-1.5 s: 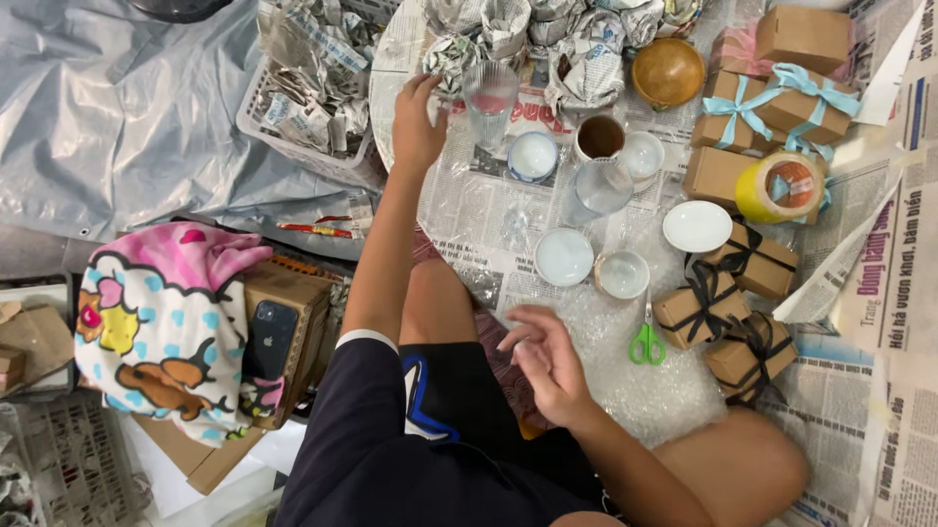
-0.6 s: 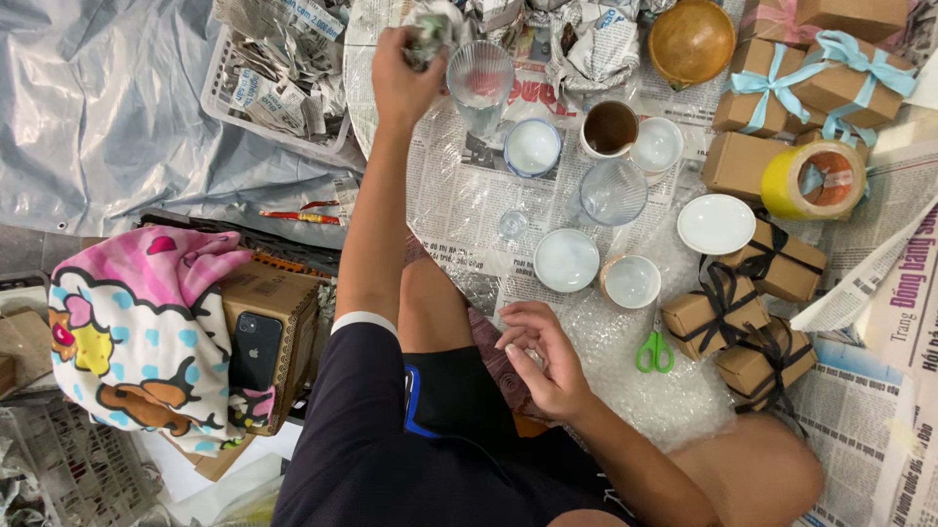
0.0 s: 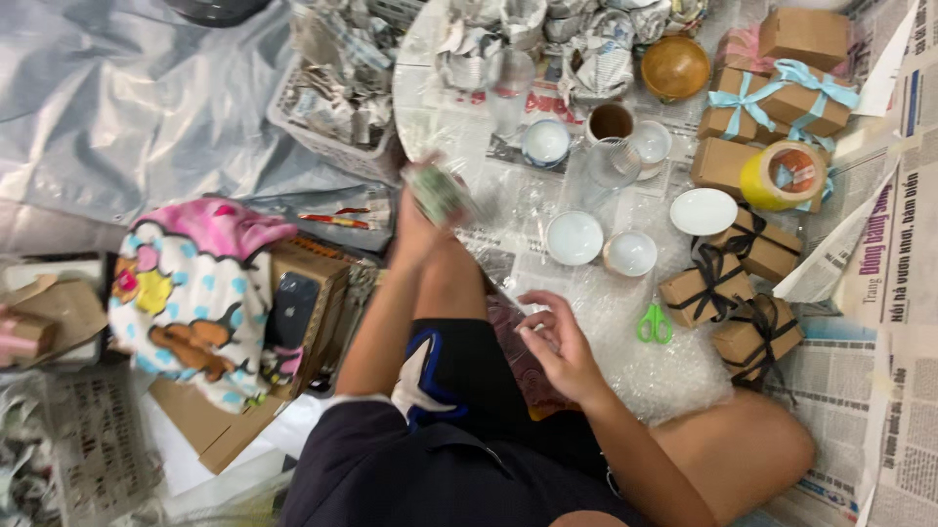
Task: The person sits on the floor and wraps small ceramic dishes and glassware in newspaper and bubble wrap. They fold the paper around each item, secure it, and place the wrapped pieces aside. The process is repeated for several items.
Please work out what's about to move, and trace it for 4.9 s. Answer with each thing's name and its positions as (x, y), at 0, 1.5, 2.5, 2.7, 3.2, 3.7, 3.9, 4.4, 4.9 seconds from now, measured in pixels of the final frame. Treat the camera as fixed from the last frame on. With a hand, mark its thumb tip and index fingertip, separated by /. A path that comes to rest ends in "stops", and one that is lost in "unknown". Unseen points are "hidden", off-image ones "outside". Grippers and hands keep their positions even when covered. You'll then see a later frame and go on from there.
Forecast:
crumpled newspaper wad: (437, 193) (548, 366) (579, 398) (581, 400) (504, 350) (334, 101) (382, 96) hidden hidden
left hand: (436, 184)/(437, 161) (522, 353)/(523, 324) (568, 413)/(580, 380) (554, 399)/(574, 384) (494, 357)/(488, 325) (377, 140)/(350, 118) (391, 128)/(367, 101) (539, 277)/(540, 245) (521, 220)/(518, 198)
right hand: (526, 334)/(531, 295) (588, 388)/(583, 381) (593, 442)/(583, 388) (582, 425)/(598, 383) (553, 419)/(562, 374) (517, 376)/(518, 336) (529, 361)/(537, 323) (587, 327)/(593, 305) (536, 308)/(544, 275)

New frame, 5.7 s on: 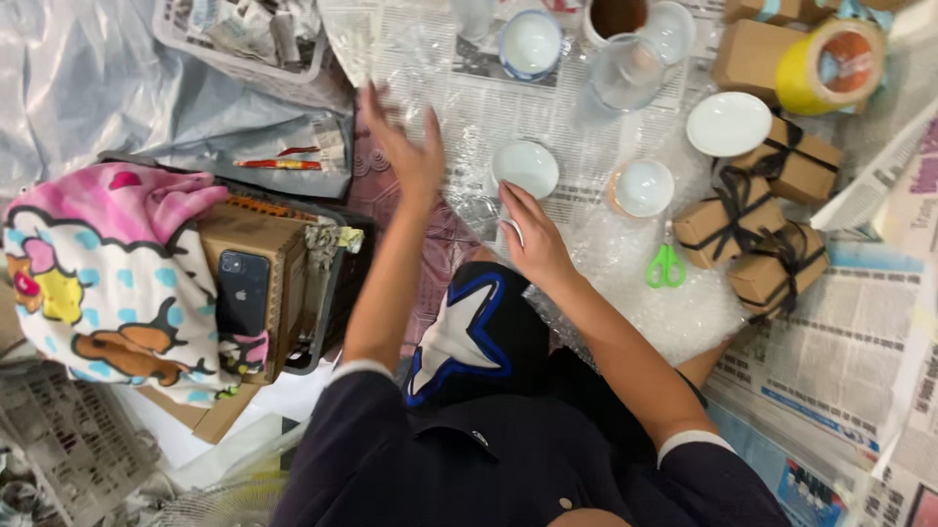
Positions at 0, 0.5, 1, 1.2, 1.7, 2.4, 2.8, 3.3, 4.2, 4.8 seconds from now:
small clear glass: (399, 105) hidden hidden hidden (410, 55) stops
shallow round white dish: (525, 170) (474, 106) (470, 92) (475, 100) stops
small orange and white cup: (640, 187) (640, 187) (640, 187) (640, 187) (640, 187) (550, 180) (473, 106) (469, 95) stops
left hand: (432, 117)/(371, 90) (483, 247)/(459, 219) (544, 274)/(531, 243) (540, 271)/(535, 252) (543, 267)/(539, 249) (542, 267)/(538, 249) (543, 266)/(539, 251) (541, 265)/(538, 251) (543, 262)/(541, 249) (566, 227)/(567, 214)
right hand: (502, 222)/(501, 185) (463, 151)/(452, 117) (466, 141)/(450, 115) (475, 152)/(459, 128) (616, 232)/(613, 219) (557, 214)/(547, 204) (470, 159)/(469, 152) (463, 141)/(465, 136) (577, 133)/(570, 114) outside

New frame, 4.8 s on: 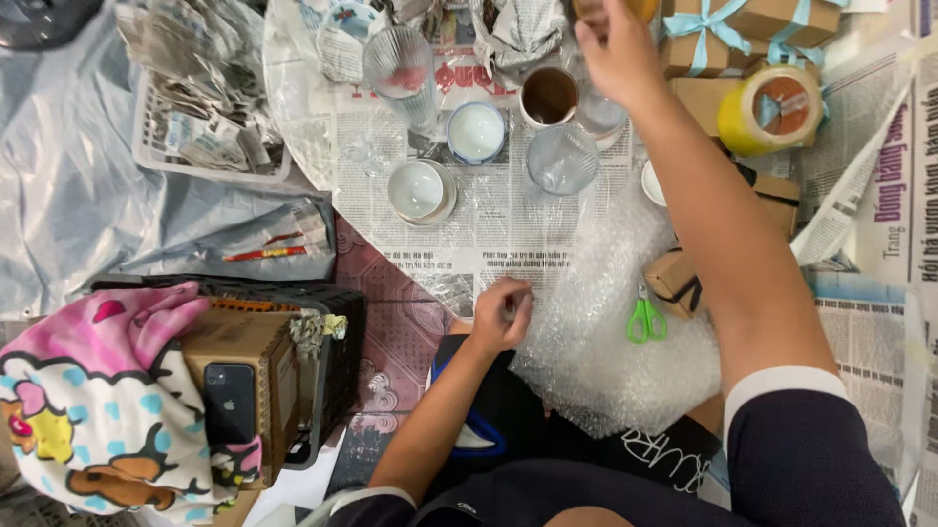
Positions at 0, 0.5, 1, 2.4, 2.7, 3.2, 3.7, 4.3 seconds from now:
scalloped blue-rimmed bowl: hidden hidden hidden hidden hidden (511, 321) (521, 261) (545, 327)
newspaper sheet with blue print: (519, 29) (519, 34) hidden (569, 404) (592, 409) (636, 418) (619, 417) (623, 466)
newspaper sheet with colour photo: hidden hidden hidden hidden (554, 426) (529, 359) (532, 284) (548, 402)
left hand: (528, 295)/(526, 283) (531, 307)/(533, 296) (530, 308)/(533, 297) (533, 387)/(555, 375) (488, 379)/(541, 370) (478, 322)/(506, 307) (486, 243)/(481, 232) (598, 484)/(599, 417)

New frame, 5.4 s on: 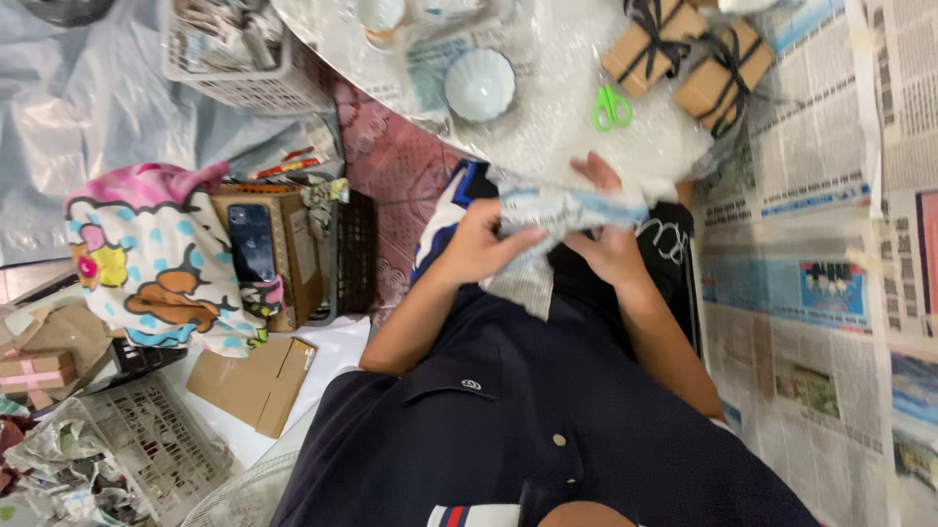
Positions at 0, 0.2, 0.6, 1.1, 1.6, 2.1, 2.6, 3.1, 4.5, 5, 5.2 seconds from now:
newspaper sheet with blue print: (560, 222) (534, 214) (549, 147) (575, 174) (558, 209) (523, 235) (553, 163) (546, 181) (554, 196) (548, 216) (541, 216)
left hand: (536, 232)/(543, 212) (512, 209)/(512, 183) (501, 186)/(498, 181) (495, 182)/(496, 167) (473, 196)/(485, 190) (488, 204)/(496, 178) (509, 170)/(517, 153) (531, 190)/(535, 187) (514, 203)/(522, 170) (532, 209)/(538, 189) (532, 207)/(537, 192)
right hand: (561, 233)/(587, 174) (567, 221)/(568, 200) (594, 190)/(594, 163) (603, 182)/(611, 159) (641, 214)/(613, 176) (564, 232)/(566, 193) (580, 199)/(590, 181) (584, 195)/(583, 192) (590, 185)/(603, 168) (575, 198)/(577, 192) (564, 203)/(570, 193)

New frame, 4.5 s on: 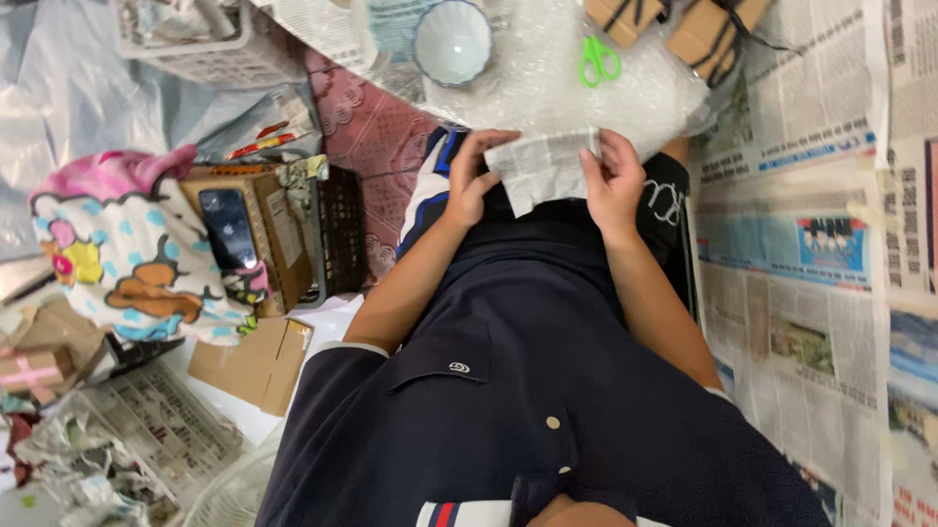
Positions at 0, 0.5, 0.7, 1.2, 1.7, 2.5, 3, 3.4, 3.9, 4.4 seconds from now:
newspaper sheet with blue print: (542, 167) (536, 190) (529, 190) (536, 181) (544, 168) (544, 172) (554, 171) (550, 184) (550, 181) (532, 194)
left hand: (499, 177)/(506, 141) (518, 182)/(523, 160) (518, 181)/(522, 164) (521, 167)/(518, 162) (523, 173)/(523, 162) (505, 168)/(527, 157) (522, 166)/(526, 153) (532, 181)/(533, 166) (519, 181)/(531, 167) (399, 174)/(392, 147)
right hand: (581, 154)/(595, 134) (565, 169)/(567, 162) (553, 175)/(559, 164) (549, 194)/(564, 158) (564, 175)/(565, 172) (563, 178)/(581, 138) (569, 172)/(572, 151) (567, 176)/(574, 154) (565, 178)/(562, 165) (540, 190)/(543, 180)

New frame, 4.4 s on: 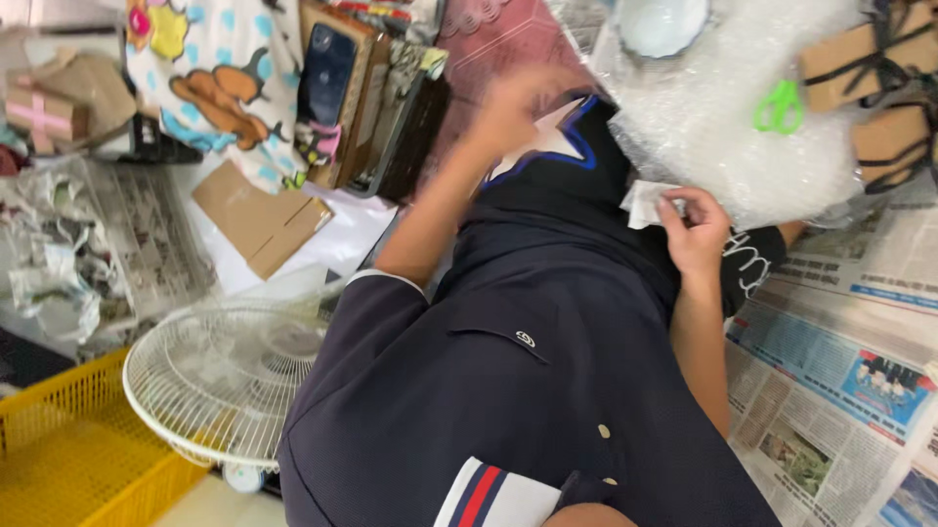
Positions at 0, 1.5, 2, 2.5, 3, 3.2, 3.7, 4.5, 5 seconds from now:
scalloped blue-rimmed bowl: (661, 21) (661, 21) (661, 21) (661, 21) (661, 21) (638, 33) (693, 25) (666, 13) outside
newspaper sheet with blue print: (649, 203) (564, 177) (578, 149) outside hidden hidden hidden hidden hidden
newspaper sheet with colour photo: outside outside outside outside outside outside outside (613, 69) (605, 150)
left hand: (552, 118)/(565, 88) (539, 186)/(543, 166) (548, 152)/(559, 136) outside outside outside (506, 24)/(507, 14) (472, 129)/(477, 108) (467, 132)/(478, 104)
right hand: (660, 204)/(669, 196) (580, 182)/(600, 141) (600, 153)/(602, 147) (609, 130)/(600, 90) (622, 93)/(634, 51) (621, 93)/(620, 71) (678, 82)/(675, 67) (671, 74)/(651, 14) (659, 75)/(651, 61)

